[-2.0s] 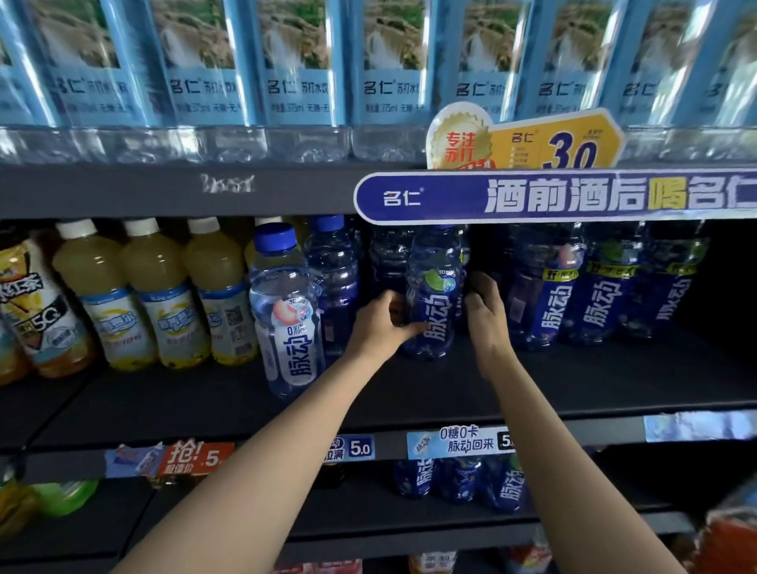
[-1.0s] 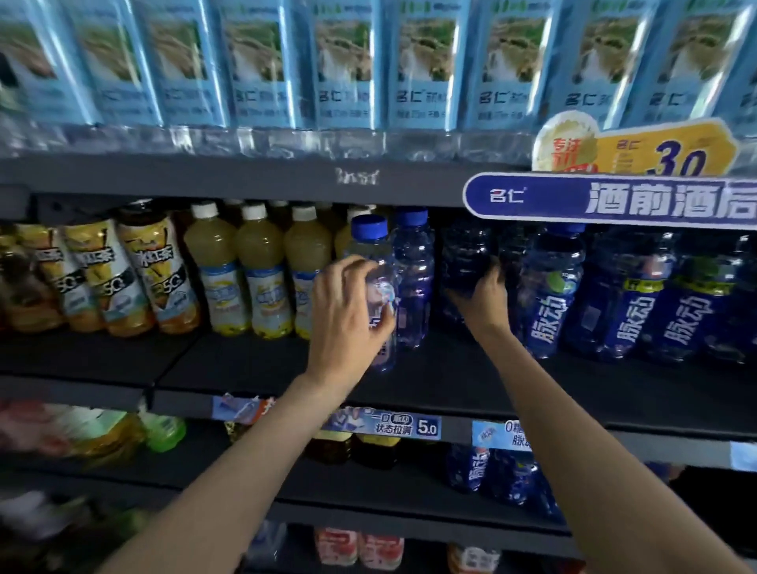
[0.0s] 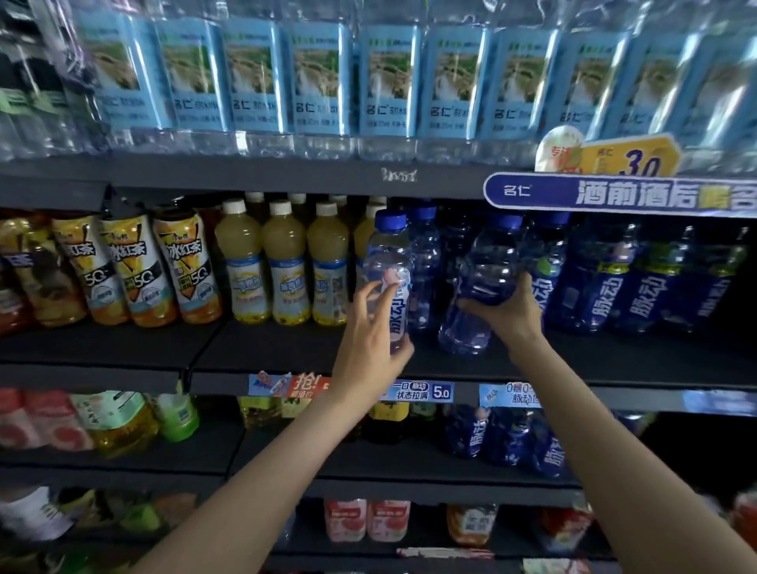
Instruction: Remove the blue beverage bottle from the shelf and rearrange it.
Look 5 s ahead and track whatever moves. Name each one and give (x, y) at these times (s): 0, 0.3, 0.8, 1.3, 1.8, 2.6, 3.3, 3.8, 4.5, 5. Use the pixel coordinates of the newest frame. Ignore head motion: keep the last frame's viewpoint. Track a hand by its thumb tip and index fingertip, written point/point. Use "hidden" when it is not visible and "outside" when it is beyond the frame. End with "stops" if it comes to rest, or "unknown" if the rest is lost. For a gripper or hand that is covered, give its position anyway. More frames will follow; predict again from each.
blue Mizone bottle with lemon label: (485, 284) (494, 300) (460, 310) (461, 314) (466, 310) (503, 304) (549, 299) stops
blue Mizone bottle with peach label: hidden hidden hidden hidden hidden hidden (457, 252) (457, 252) (458, 256) (472, 279)
left hand: (408, 333)/(399, 279) (467, 340)/(460, 330) (423, 331)/(413, 306) (414, 362)/(407, 291) (436, 377)/(425, 327) (517, 340)/(493, 260) (397, 299)/(357, 264) (407, 302)/(379, 282) (406, 302)/(367, 274) (409, 300)/(369, 278)
right hand: (458, 301)/(500, 280) (499, 296)/(489, 291) (477, 285)/(470, 281) (477, 290)/(455, 301) (442, 340)/(474, 283) (536, 272)/(498, 290) (520, 311)/(592, 271) (456, 293)/(492, 257) (465, 260)/(477, 250) (445, 294)/(502, 268)

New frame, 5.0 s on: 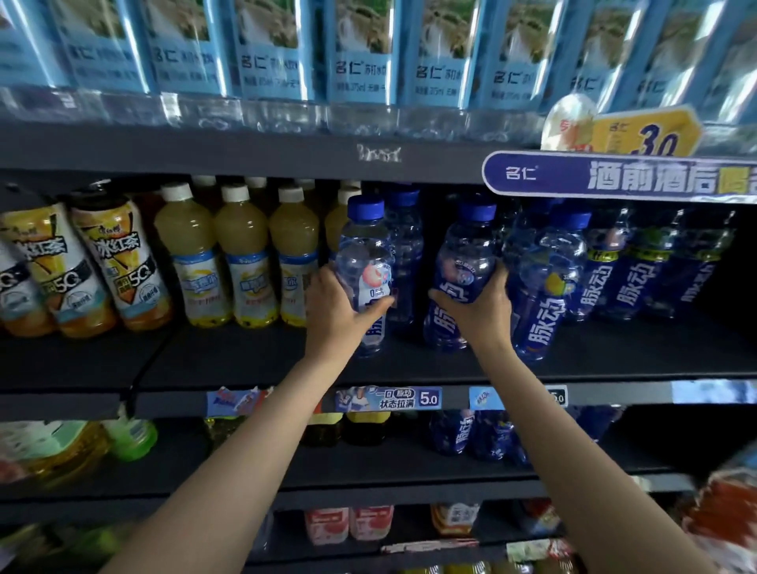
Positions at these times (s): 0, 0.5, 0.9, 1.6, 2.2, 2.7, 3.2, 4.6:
Mizone bottle with white zero-sugar label: (365, 275) (349, 297) (349, 297) (349, 297) (349, 297) (349, 297) (361, 288) (454, 280)
blue Mizone bottle with peach label: (462, 275) (462, 310) (424, 338) (449, 358) (417, 346) (446, 342) (458, 295) hidden
left hand: (390, 298)/(344, 274) (437, 349)/(417, 320) (419, 354)/(389, 282) (434, 351)/(411, 310) (438, 284)/(394, 239) (458, 320)/(431, 261) (372, 275)/(336, 239) (460, 314)/(430, 294)
right hand: (431, 290)/(490, 258) (437, 283)/(461, 282) (408, 294)/(409, 307) (441, 310)/(448, 303) (412, 370)/(447, 269) (423, 373)/(442, 292) (433, 319)/(485, 255) (523, 284)/(560, 250)

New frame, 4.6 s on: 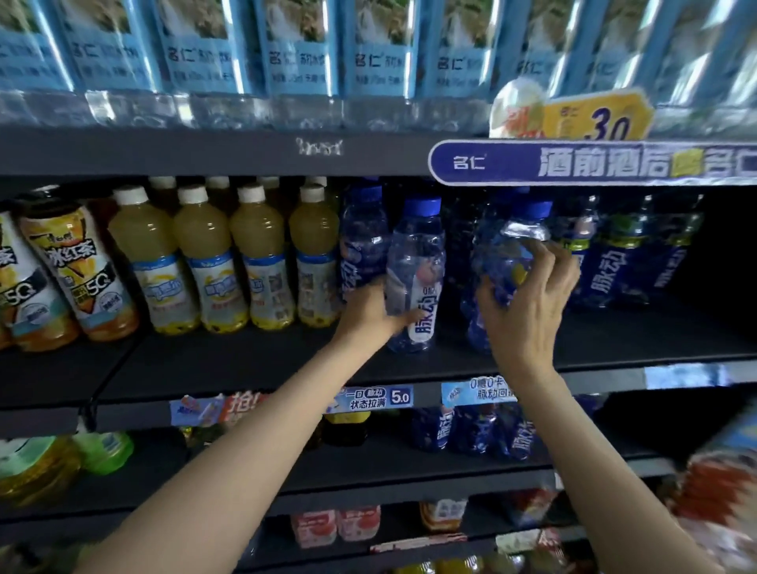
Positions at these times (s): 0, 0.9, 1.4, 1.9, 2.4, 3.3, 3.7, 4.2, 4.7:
blue Mizone bottle with lemon label: (511, 278) (436, 267) (436, 256) (431, 250) stops
blue Mizone bottle with peach label: (363, 246) (377, 253) (377, 250) (373, 256) (267, 338) outside outside (155, 351) (214, 294)
left hand: (429, 310)/(400, 291) (373, 282)/(340, 250) (386, 286)/(342, 266) (347, 321)/(327, 290) (336, 339)/(340, 330) (215, 359)/(203, 341) (271, 376)/(237, 266) (303, 301)/(312, 277) (287, 311)/(242, 256)
right hand: (490, 277)/(524, 240) (415, 298)/(451, 288) (420, 281)/(452, 270) (346, 277)/(392, 224) (317, 286)/(351, 251) (195, 320)/(289, 281) (241, 276)/(308, 268) (291, 340)/(374, 243) (319, 325)/(343, 245)

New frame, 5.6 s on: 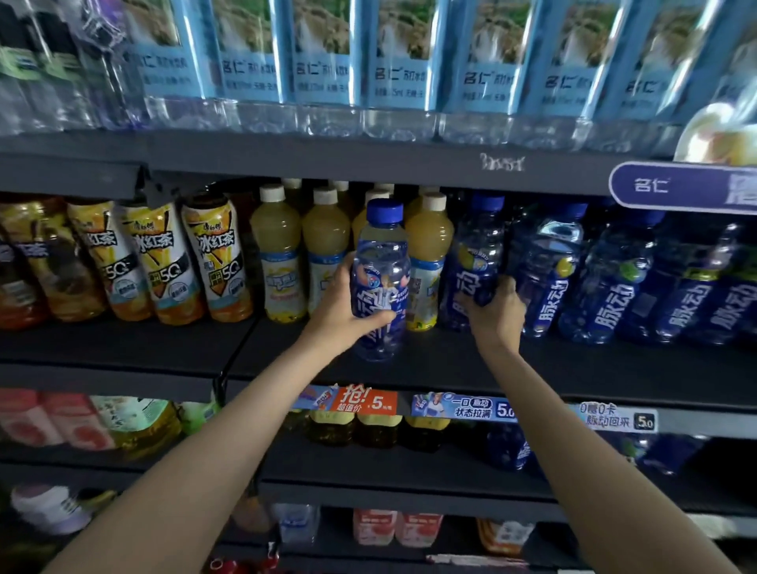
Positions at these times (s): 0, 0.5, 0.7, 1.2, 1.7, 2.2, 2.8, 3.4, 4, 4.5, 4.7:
blue Mizone bottle with peach label: (381, 282) (349, 307) (304, 322) (304, 322) (304, 322) (304, 322) (304, 322) (383, 279) (382, 284) (385, 292) (381, 279)
blue Mizone bottle with lemon label: (474, 263) (479, 298) (464, 318) (455, 329) (423, 333) (418, 337) (325, 301) (318, 273) (316, 269) (316, 268) (322, 280)
blue Mizone bottle with peach label: hidden hidden hidden hidden hidden hidden (465, 247) (470, 243) (472, 245) (478, 280) (488, 299)
left hand: (391, 310)/(364, 256) (378, 350)/(360, 296) (438, 366)/(421, 313) (405, 371)/(399, 279) (419, 394)/(410, 284) (423, 283)/(410, 262) (356, 299)/(308, 234) (423, 246)/(404, 201) (410, 244)/(400, 202) (409, 252)/(400, 197) (444, 336)/(438, 269)
right hand: (460, 297)/(492, 288) (452, 320)/(503, 292) (457, 318)/(492, 291) (456, 297)/(439, 310) (441, 291)/(436, 310) (406, 381)/(459, 240) (440, 331)/(476, 281) (447, 261)/(486, 222) (448, 243)/(482, 238) (443, 296)/(490, 280) (454, 301)/(504, 268)

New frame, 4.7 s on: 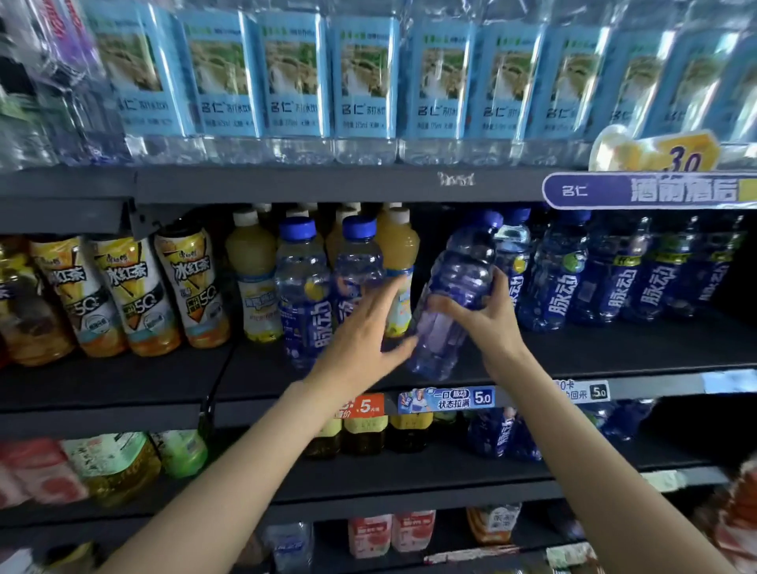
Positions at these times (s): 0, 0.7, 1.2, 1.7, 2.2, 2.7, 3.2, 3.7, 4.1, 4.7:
blue Mizone bottle with peach label: (357, 284) (357, 284) (357, 284) (357, 284) (357, 284) (357, 284) (357, 284) (357, 284) (357, 284) (393, 295)
blue Mizone bottle with lemon label: (303, 293) (303, 293) (303, 293) (303, 293) (303, 293) (303, 293) (304, 290) (308, 294) (305, 293) (325, 300)
blue Mizone bottle with peach label: (455, 298) (427, 333) (411, 325) (410, 336) (433, 321) (454, 319) (459, 287) (439, 265) stops
left hand: (421, 334)/(409, 275) (402, 353)/(379, 315) (410, 385)/(375, 326) (401, 380)/(398, 366) (425, 377)/(390, 305) (438, 379)/(416, 326) (332, 308)/(304, 274) (341, 306)/(287, 293) (337, 311)/(290, 294) (343, 328)/(312, 287)
right hand: (426, 303)/(466, 270) (425, 303)/(433, 307) (369, 323)/(458, 259) (404, 319)/(471, 252) (413, 315)/(458, 282) (429, 341)/(485, 265) (433, 300)/(489, 239) (428, 308)/(466, 271) (429, 282)/(463, 260) (381, 344)/(410, 310)

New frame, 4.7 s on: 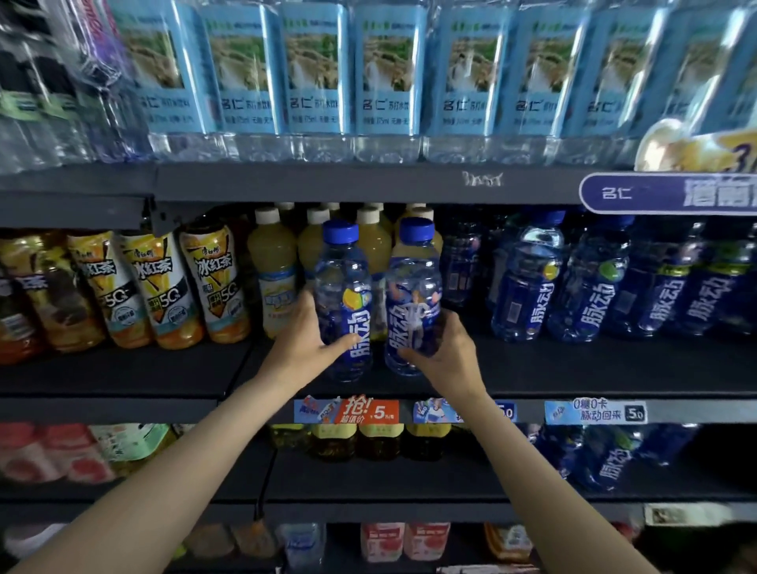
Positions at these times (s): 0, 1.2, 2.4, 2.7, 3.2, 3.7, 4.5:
blue Mizone bottle with peach label: (413, 298) (532, 297) (478, 272) (471, 269) stops
blue Mizone bottle with lemon label: (343, 301) (481, 268) hidden hidden hidden hidden hidden
yellow juice bottle with white cap: (426, 251) (426, 251) (426, 251) (420, 272) (378, 307) (280, 343) (320, 321)
left hand: (360, 331)/(330, 287) (460, 308)/(449, 269) (398, 333)/(383, 301) (366, 341)/(357, 311) (365, 344)/(373, 336) (291, 364)/(260, 294) (343, 378)/(323, 316)
right hand: (399, 348)/(430, 314) (508, 349)/(541, 327) (451, 317)/(477, 292) (402, 301)/(438, 268) (384, 322)/(408, 261) (358, 290)/(362, 306) (337, 314)/(405, 259)

